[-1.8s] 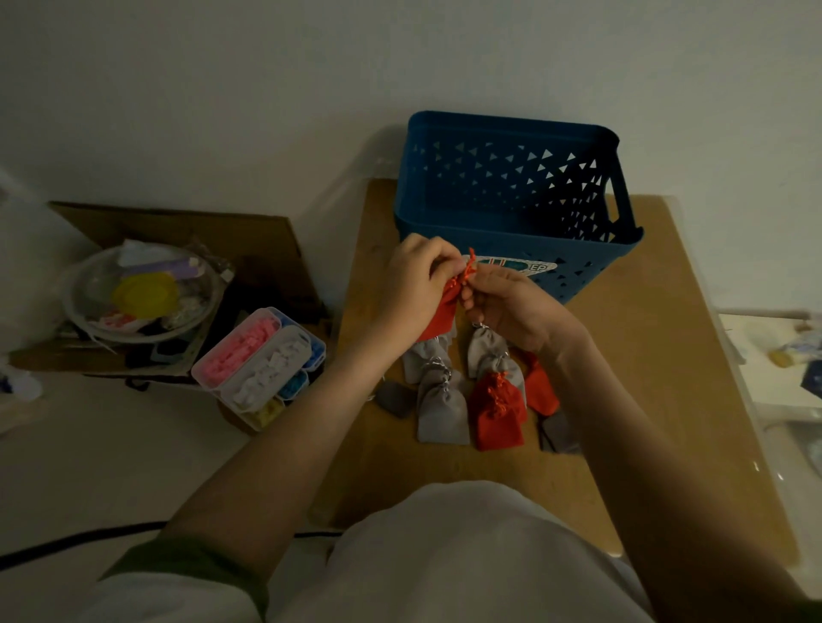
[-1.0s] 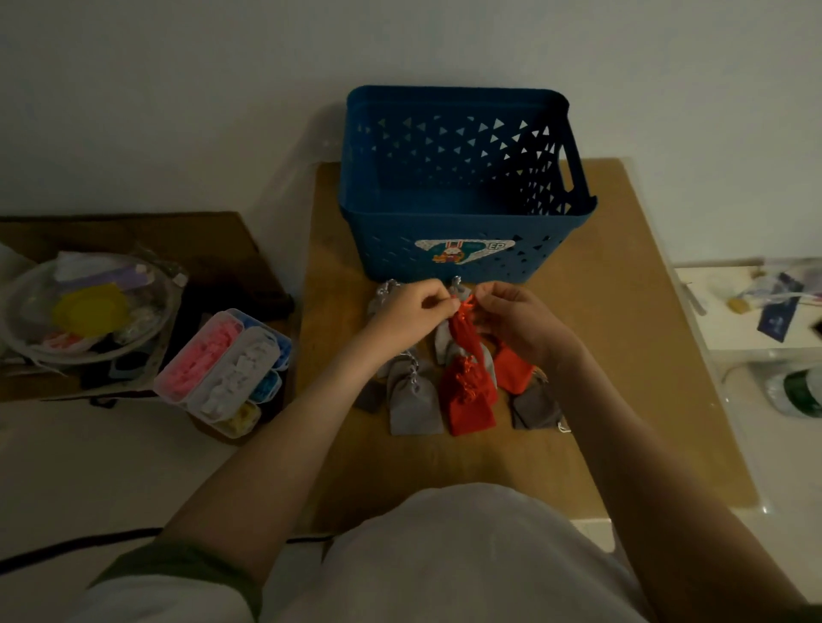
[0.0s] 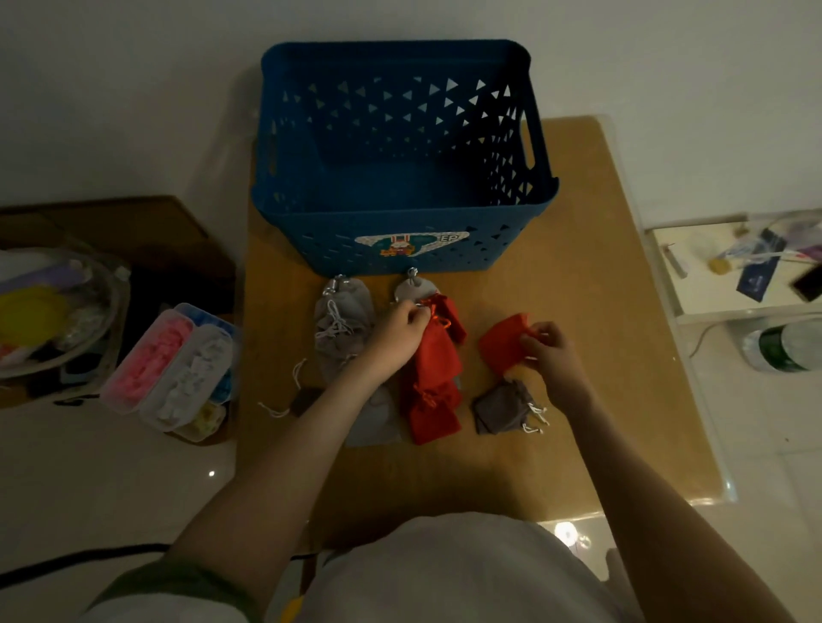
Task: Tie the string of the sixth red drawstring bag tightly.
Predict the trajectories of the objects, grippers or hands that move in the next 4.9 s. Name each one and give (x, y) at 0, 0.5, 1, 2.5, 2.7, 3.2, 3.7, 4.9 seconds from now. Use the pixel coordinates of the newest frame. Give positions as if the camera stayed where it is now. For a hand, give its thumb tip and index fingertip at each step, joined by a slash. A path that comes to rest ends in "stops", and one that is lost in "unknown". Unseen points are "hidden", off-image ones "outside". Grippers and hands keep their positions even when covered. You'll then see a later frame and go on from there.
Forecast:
red drawstring bag: (435, 352) (495, 304) (473, 289) stops
red drawstring bag: (506, 343) (525, 358) (496, 336) (312, 363) (339, 385) (361, 388) (385, 383) (337, 335)
left hand: (428, 304)/(426, 319) (491, 277)/(484, 289) (487, 296)/(485, 324) (343, 307)/(336, 340) (335, 298)/(342, 328) (332, 289)/(362, 318) (351, 315)/(356, 323) (336, 272)/(337, 279)
right hand: (520, 341)/(525, 338) (535, 347)/(532, 337) (498, 319)/(490, 310) (326, 292)/(312, 275) (338, 312)/(337, 296) (338, 332)/(338, 326) (366, 325)/(361, 316) (368, 277)/(365, 276)

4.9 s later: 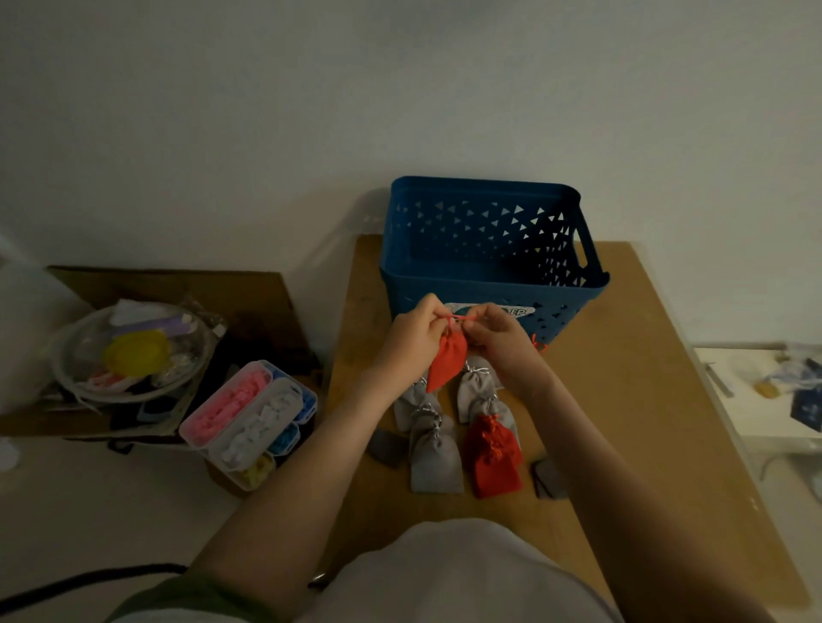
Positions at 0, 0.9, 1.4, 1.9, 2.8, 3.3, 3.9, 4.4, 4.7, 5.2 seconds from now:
red drawstring bag: (447, 356) (442, 347) (444, 365) (435, 362) (437, 350) (420, 361) (424, 364) (448, 366) (454, 372) (430, 378)
left hand: (444, 315)/(444, 320) (403, 303)/(420, 314) (435, 306)/(434, 311) (441, 299)/(433, 299) (451, 301)/(461, 308) (436, 314)/(429, 320) (440, 313)/(446, 323) (430, 310)/(439, 321) (434, 311)/(444, 326) (435, 304)/(444, 317)
right hand: (463, 325)/(462, 322) (499, 334)/(488, 314) (460, 321)/(444, 327) (442, 330)/(445, 344) (452, 317)/(438, 296) (455, 313)/(445, 311) (438, 346)/(435, 357) (447, 336)/(456, 356) (461, 335)/(450, 348) (436, 360)/(420, 365)

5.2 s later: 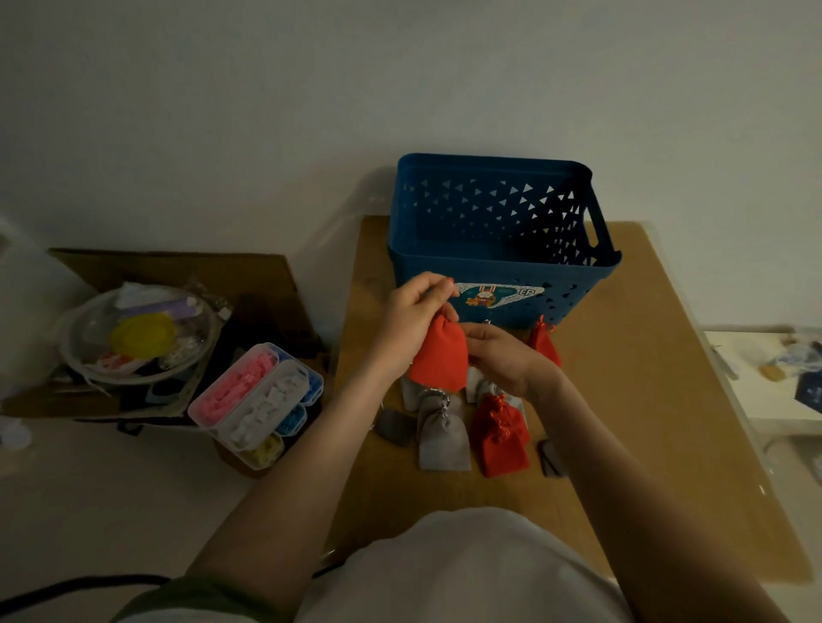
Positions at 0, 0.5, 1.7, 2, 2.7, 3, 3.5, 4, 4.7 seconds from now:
red drawstring bag: (441, 356) (439, 364) (454, 364) (451, 358) (451, 338) (440, 357) (466, 356) (451, 356) (460, 350)
left hand: (445, 281)/(455, 294) (442, 295)/(445, 300) (449, 297)/(455, 317) (454, 296)/(461, 310) (454, 280)/(460, 286) (467, 292)/(479, 299) (463, 299)/(478, 311) (456, 315)/(463, 311) (466, 295)/(463, 297)
right hand: (446, 339)/(430, 343) (465, 310)/(455, 318) (462, 305)/(463, 306) (458, 306)/(454, 314) (456, 294)/(450, 310) (459, 303)/(458, 323) (457, 306)/(439, 319) (461, 318)/(458, 331) (468, 311)/(460, 324)

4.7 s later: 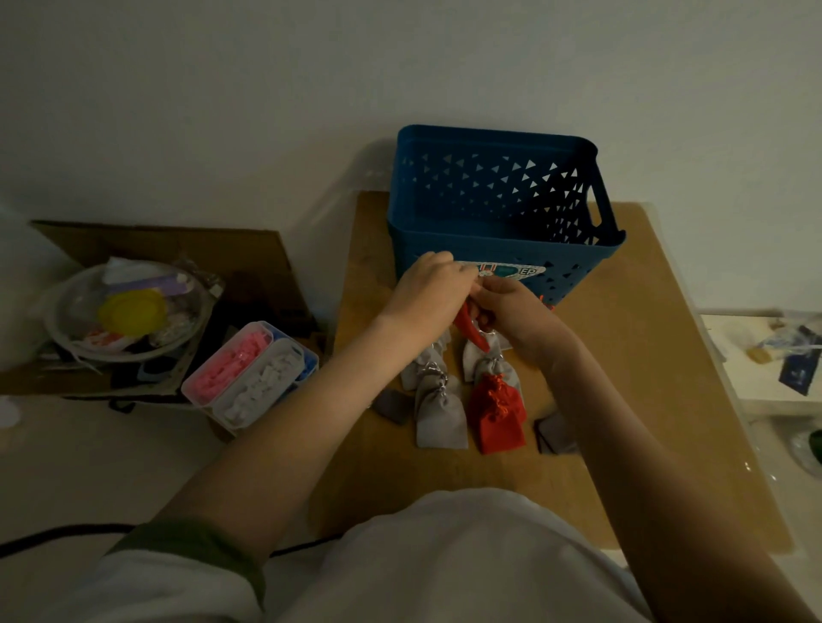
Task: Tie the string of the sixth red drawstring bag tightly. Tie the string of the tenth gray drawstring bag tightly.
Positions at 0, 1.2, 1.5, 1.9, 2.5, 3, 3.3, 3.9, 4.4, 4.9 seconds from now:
red drawstring bag: (469, 326) (497, 328) (521, 336) (554, 327) (544, 350) (536, 355) (533, 361) stops
gray drawstring bag: (556, 432) (556, 432) (556, 432) (556, 432) (556, 432) (556, 432) (556, 432) (558, 379) (462, 326) (467, 313)
left hand: (470, 273)/(466, 274) (504, 302)/(494, 299) (511, 316)/(506, 316) (541, 332)/(534, 340) (533, 341)/(530, 350) (511, 338)/(509, 340) (523, 358)/(522, 367) (557, 359)/(549, 364) (456, 293)/(468, 305) (437, 261)/(461, 277)
right hand: (471, 289)/(463, 302) (504, 309)/(499, 311) (532, 322)/(534, 330) (566, 328)/(563, 332) (541, 356)/(551, 339) (539, 352)/(543, 338) (553, 409)/(563, 400) (535, 345)/(535, 331) (457, 268)/(458, 257) (495, 288)/(499, 301)

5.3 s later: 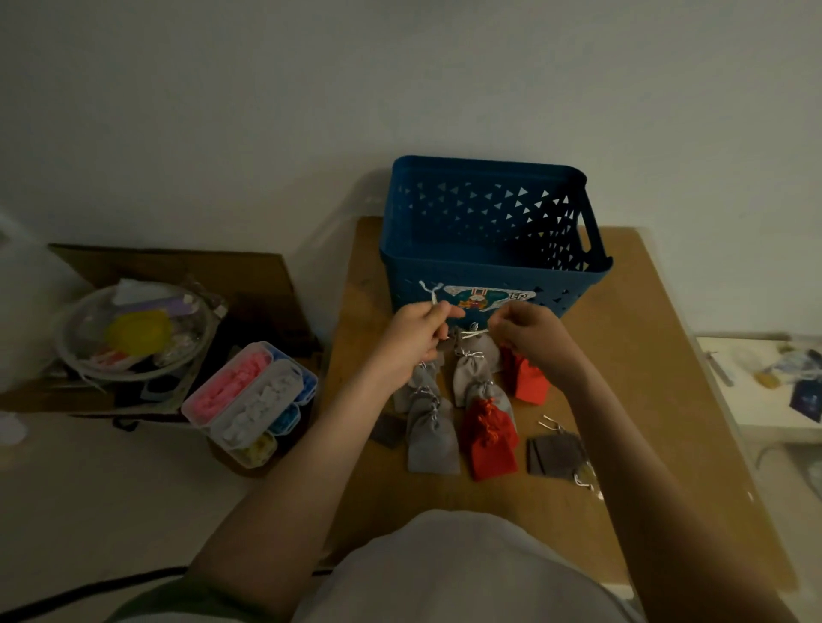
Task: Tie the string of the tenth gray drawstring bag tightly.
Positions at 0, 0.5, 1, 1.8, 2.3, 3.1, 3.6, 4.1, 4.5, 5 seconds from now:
gray drawstring bag: (448, 344) (475, 351) (477, 372) (467, 358) (483, 357) (464, 359) (459, 340) (469, 349) (442, 364) (460, 365)
left hand: (443, 305)/(459, 317) (476, 343)/(483, 332) (457, 317)/(466, 339) (446, 304)/(458, 317) (460, 314)/(463, 315) (455, 312)/(447, 315) (424, 306)/(427, 316) (448, 322)/(448, 331) (457, 315)/(442, 341) (453, 310)/(460, 324)
right hand: (491, 321)/(491, 328) (461, 318)/(458, 317) (469, 324)/(468, 333) (447, 321)/(445, 331) (466, 323)/(468, 328) (455, 310)/(438, 322) (500, 314)/(496, 322) (495, 328)/(480, 322) (456, 338)/(447, 340) (466, 326)/(461, 335)

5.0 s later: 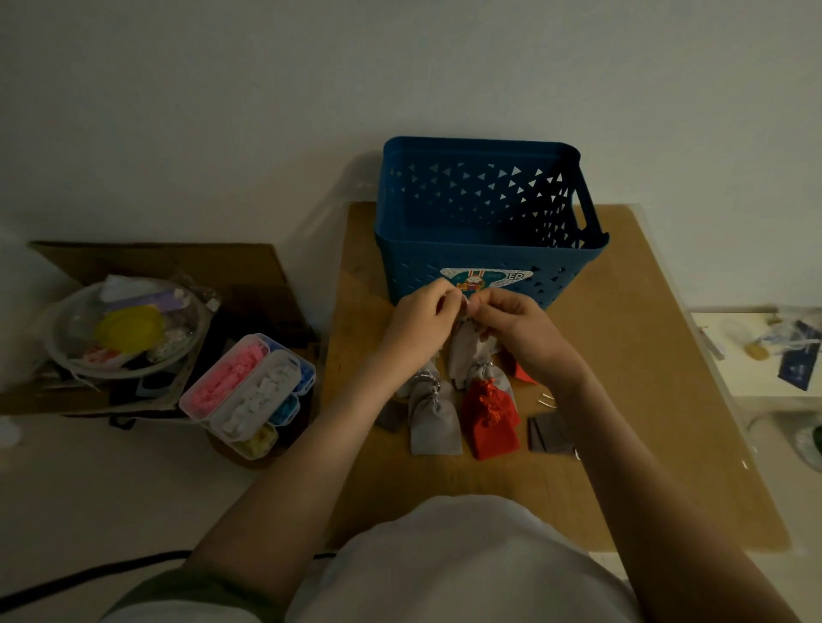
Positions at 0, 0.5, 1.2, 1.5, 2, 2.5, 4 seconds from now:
gray drawstring bag: (462, 344) (463, 332) (451, 347) (433, 326) (430, 344) (432, 339) (445, 323)
left hand: (454, 290)/(461, 304) (460, 297)/(461, 306) (458, 308)/(455, 331) (430, 285)/(447, 290) (447, 290)/(463, 293) (444, 286)/(445, 276) (428, 272)/(442, 278)
right hand: (466, 306)/(463, 315) (465, 291)/(464, 295) (458, 294)/(459, 299) (483, 299)/(471, 298) (460, 308)/(443, 310) (456, 291)/(466, 318) (446, 286)/(443, 285)

